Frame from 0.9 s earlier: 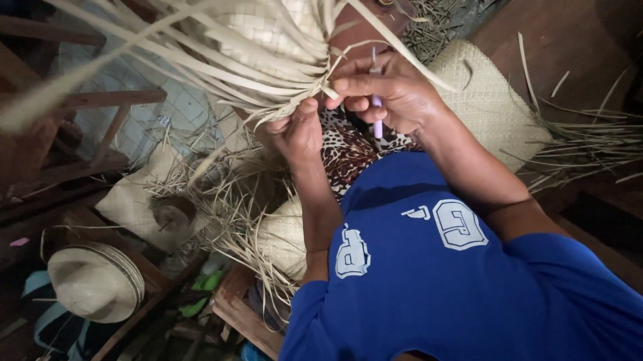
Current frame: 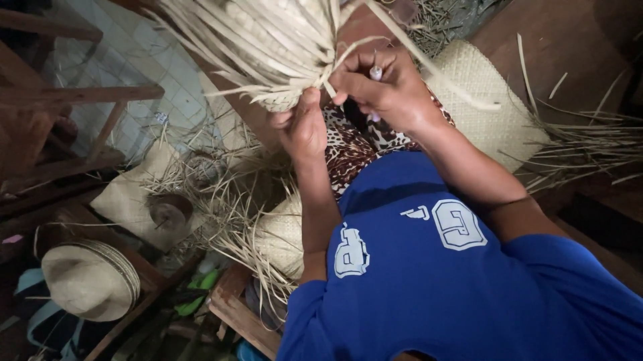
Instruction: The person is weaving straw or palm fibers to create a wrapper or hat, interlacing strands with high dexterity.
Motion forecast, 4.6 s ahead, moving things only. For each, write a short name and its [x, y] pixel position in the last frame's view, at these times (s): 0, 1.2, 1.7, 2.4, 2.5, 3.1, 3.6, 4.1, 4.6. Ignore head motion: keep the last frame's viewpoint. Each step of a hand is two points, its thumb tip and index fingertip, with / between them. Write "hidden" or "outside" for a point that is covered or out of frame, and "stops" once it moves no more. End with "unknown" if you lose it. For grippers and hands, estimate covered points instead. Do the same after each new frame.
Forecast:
small lilac pen-shaped tool: [375, 92] [347, 31] hidden hidden hidden hidden [331, 22] [305, 45] [319, 47]
left hand: [311, 95]/[304, 100] [302, 78]/[295, 86] [302, 78]/[288, 80] [307, 70]/[305, 65] [303, 70]/[303, 66] [307, 77]/[293, 74] [307, 79]/[304, 68] [311, 76]/[306, 73] [313, 79]/[305, 71]
right hand: [337, 81]/[334, 83] [305, 56]/[303, 61] [310, 58]/[301, 55] [314, 89]/[310, 57] [317, 69]/[310, 57] [311, 61]/[294, 51] [307, 62]/[292, 56] [305, 51]/[300, 57] [300, 47]/[293, 46]

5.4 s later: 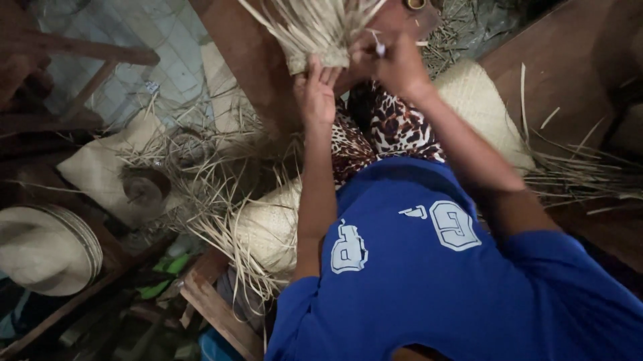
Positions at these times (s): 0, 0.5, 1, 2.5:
partly woven straw piece with loose strands: [318, 36] [327, 34] [327, 40] [331, 41]
small lilac pen-shaped tool: [380, 52] [381, 57] [389, 73] [384, 83]
left hand: [318, 65]/[316, 59] [350, 70]/[346, 64] [353, 72]/[355, 65] [351, 71]/[358, 57]
right hand: [364, 54]/[357, 52] [355, 47]/[356, 52] [386, 42]/[383, 33] [386, 48]/[377, 46]

